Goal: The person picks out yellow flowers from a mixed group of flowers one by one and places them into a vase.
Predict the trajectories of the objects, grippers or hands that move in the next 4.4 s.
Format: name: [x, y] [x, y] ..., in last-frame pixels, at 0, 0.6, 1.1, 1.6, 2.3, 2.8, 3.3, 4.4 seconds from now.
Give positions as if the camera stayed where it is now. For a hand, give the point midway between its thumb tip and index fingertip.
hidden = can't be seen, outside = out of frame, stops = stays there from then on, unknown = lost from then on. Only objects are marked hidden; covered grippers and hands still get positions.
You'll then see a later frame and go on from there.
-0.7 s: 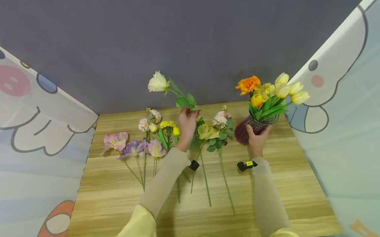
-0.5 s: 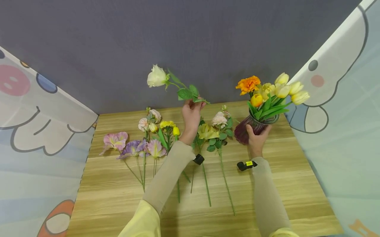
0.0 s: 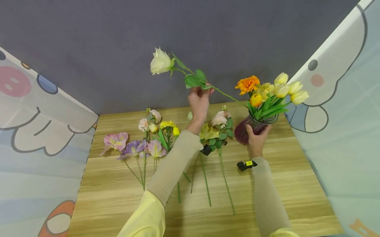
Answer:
cream rose: [162, 63] [205, 57] [227, 69] [221, 73] [226, 79] [238, 94] [248, 87] [248, 87]
left hand: [209, 81] [238, 89] [248, 102] [236, 99] [239, 92] [249, 104] [249, 106] [213, 142]

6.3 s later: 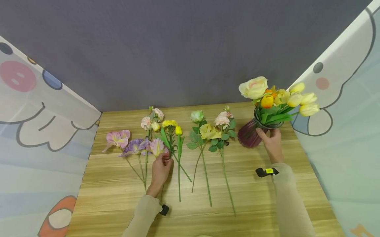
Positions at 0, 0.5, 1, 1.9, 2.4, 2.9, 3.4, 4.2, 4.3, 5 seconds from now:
yellow carnation: [169, 124] [169, 124] [169, 124] [169, 126] [168, 113] [162, 96] [154, 75] [143, 51] [147, 50] [196, 43]
left hand: [169, 159] [168, 161] [170, 160] [169, 161] [170, 151] [174, 135] [186, 116] [206, 82] [210, 80] [242, 89]

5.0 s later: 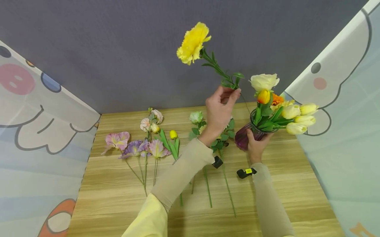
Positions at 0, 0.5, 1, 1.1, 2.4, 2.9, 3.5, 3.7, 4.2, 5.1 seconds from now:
yellow carnation: [194, 44] [226, 28] [251, 41] [252, 51] [236, 86] [236, 93] [231, 96] [241, 90] stops
left hand: [241, 90] [252, 88] [262, 99] [260, 103] [243, 96] [246, 102] [241, 104] [239, 107] [227, 119] [207, 134]

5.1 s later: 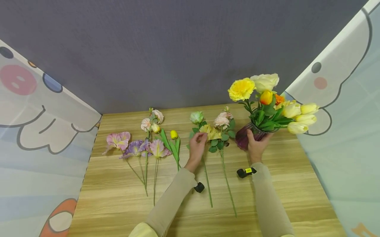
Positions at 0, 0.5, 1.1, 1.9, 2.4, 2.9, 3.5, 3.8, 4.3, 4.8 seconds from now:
pale yellow iris: [211, 132] [211, 132] [211, 132] [209, 132] [210, 133] [212, 129] [215, 120] [209, 109] [200, 93] [190, 89]
left hand: [208, 134] [204, 141] [205, 146] [205, 148] [205, 148] [205, 145] [209, 135] [210, 126] [213, 110] [212, 100]

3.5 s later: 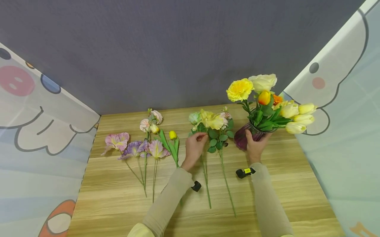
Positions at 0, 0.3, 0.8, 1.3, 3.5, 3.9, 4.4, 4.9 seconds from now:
pale yellow iris: [213, 120] [207, 111] [198, 95] [187, 90] [229, 110] [233, 111] [243, 116] [245, 117]
left hand: [207, 136] [209, 127] [211, 111] [211, 100] [239, 119] [244, 119] [252, 123] [250, 123]

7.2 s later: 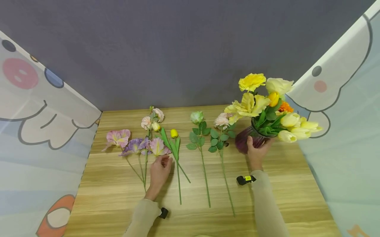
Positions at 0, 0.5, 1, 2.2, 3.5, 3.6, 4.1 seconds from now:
bright yellow tulip: [174, 134] [174, 134] [178, 133] [165, 110] [202, 78] [209, 77] [235, 77]
left hand: [168, 160] [177, 162] [174, 161] [182, 143] [237, 109] [241, 108] [252, 110]

